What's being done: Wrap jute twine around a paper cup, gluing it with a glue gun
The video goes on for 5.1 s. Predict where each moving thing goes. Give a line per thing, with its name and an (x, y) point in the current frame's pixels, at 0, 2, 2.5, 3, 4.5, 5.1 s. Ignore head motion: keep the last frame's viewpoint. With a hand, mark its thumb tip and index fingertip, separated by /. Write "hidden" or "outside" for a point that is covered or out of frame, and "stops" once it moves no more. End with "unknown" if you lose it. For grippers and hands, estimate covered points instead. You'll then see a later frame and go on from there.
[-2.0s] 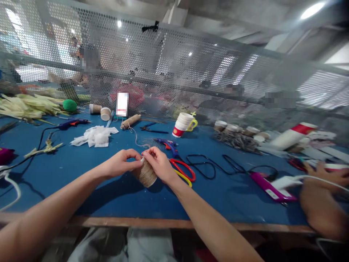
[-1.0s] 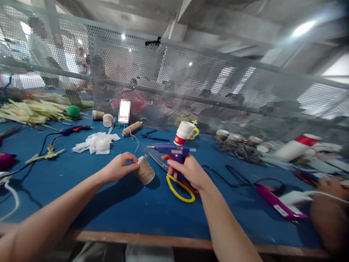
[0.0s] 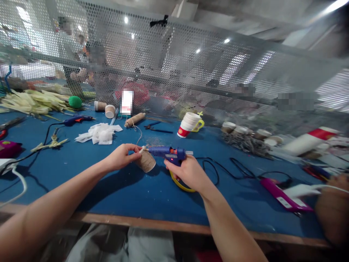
twine-wrapped paper cup: (146, 161) (142, 179) (148, 207) (156, 172) (156, 171) (156, 169)
blue glue gun: (171, 154) (181, 147) stops
spool of jute twine: (135, 119) (158, 103) (80, 145) (80, 145) hidden hidden
left hand: (143, 153)/(138, 159) (142, 173)/(140, 175) (149, 193)/(145, 194) (150, 165)/(146, 170) (151, 164)/(152, 165) (151, 166)/(149, 168)
right hand: (165, 161)/(171, 170) (163, 113)/(155, 115) (85, 141)/(89, 139) (166, 149)/(164, 155) (149, 174)/(142, 158) (146, 169)/(143, 163)

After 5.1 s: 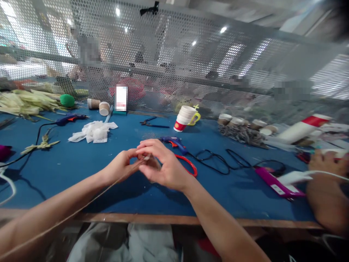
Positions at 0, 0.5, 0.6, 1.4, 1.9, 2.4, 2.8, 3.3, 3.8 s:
left hand: (146, 162)/(144, 164) (147, 160)/(142, 166) (147, 160)/(142, 166) (145, 159)/(139, 165) (141, 161)/(140, 161) (141, 161)/(141, 159) (142, 161)/(139, 160) (138, 161)/(135, 159) (145, 161)/(143, 159)
right hand: (140, 166)/(136, 159) (156, 145)/(157, 149) (155, 145)/(157, 148) (154, 145)/(156, 149) (156, 144)/(158, 148) (155, 144)/(158, 148) (154, 145)/(153, 148) (155, 147)/(157, 151) (152, 150)/(155, 153)

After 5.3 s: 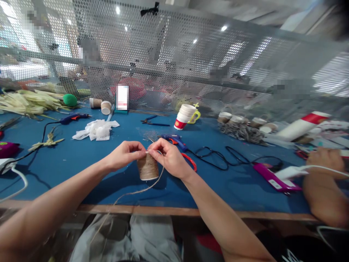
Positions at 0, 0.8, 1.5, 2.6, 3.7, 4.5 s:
twine-wrapped paper cup: (148, 167) (148, 169) (145, 155) (144, 152) (141, 145) (146, 153)
blue glue gun: (176, 141) (176, 141) hidden (175, 128) hidden (174, 139)
scissors with red and yellow handles: (187, 161) (187, 161) (187, 161) (187, 161) (173, 132) (172, 171)
left hand: (146, 154)/(145, 155) (149, 156)/(144, 159) (141, 153)/(137, 155) (140, 150)/(137, 152) (138, 141)/(135, 143) (141, 151)/(138, 152)

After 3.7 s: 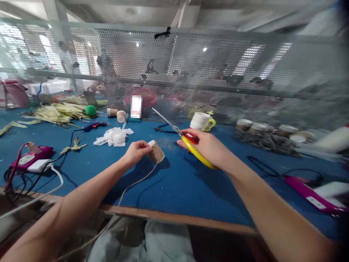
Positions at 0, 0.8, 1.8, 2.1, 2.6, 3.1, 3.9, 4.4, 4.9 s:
twine-wrapped paper cup: (155, 152) (161, 160) (157, 159) stops
blue glue gun: hidden (188, 148) (184, 149) (183, 155) (181, 156) (181, 157) (183, 156) stops
scissors with red and yellow handles: (188, 141) (189, 177) stops
left hand: (153, 148)/(150, 150) (156, 158)/(153, 159) (154, 155)/(149, 156) stops
right hand: (178, 145)/(179, 136) (190, 153)/(192, 153) (177, 159)/(176, 160) (175, 162)/(180, 169) (175, 163)/(181, 170) (174, 163)/(179, 169) (175, 162)/(179, 168) (176, 162)/(179, 168) (177, 161)/(182, 170)

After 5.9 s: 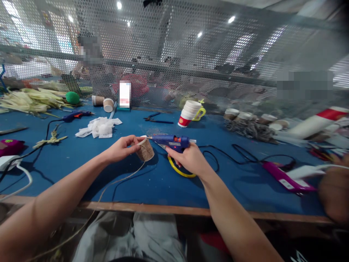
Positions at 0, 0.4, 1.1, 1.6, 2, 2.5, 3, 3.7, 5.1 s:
twine-wrapped paper cup: (145, 150) (145, 150) (144, 151) (145, 150) (145, 150) (145, 150) (145, 150) (145, 149) (148, 162)
blue glue gun: (173, 141) (174, 141) (169, 148) (171, 146) (173, 142) (173, 141) (175, 141) (174, 134) (176, 136)
left hand: (142, 146)/(136, 149) (141, 145)/(136, 148) (141, 144)/(137, 148) (142, 145)/(136, 148) (141, 146)/(135, 149) (141, 146)/(136, 149) (141, 145)/(136, 148) (141, 145)/(136, 148) (146, 154)/(139, 156)
right hand: (166, 149)/(172, 158) (166, 148)/(171, 158) (162, 154)/(167, 162) (164, 152)/(169, 160) (165, 149)/(171, 159) (166, 148)/(171, 157) (166, 149)/(171, 158) (170, 130)/(179, 138) (158, 149)/(162, 152)

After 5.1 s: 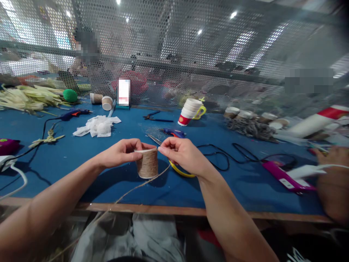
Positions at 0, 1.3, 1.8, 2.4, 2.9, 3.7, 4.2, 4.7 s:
twine-wrapped paper cup: (147, 162) (143, 163) (142, 162) (141, 161) (144, 155) (143, 151) stops
blue glue gun: (176, 133) (176, 133) (176, 133) (176, 133) (176, 133) (183, 128) (174, 145) (169, 148)
left hand: (145, 154)/(138, 156) (144, 162)/(146, 155) (146, 157)/(143, 157) (145, 155)/(144, 153) (144, 149)/(141, 150) (140, 147)/(138, 149) (140, 143)/(135, 146) (140, 143)/(135, 146)
right hand: (158, 149)/(162, 152) (154, 154)/(155, 156) (150, 155)/(150, 158) (150, 153)/(148, 156) (171, 130)/(168, 129) (172, 135)/(174, 136) (165, 152)/(171, 162) (161, 154)/(167, 157)

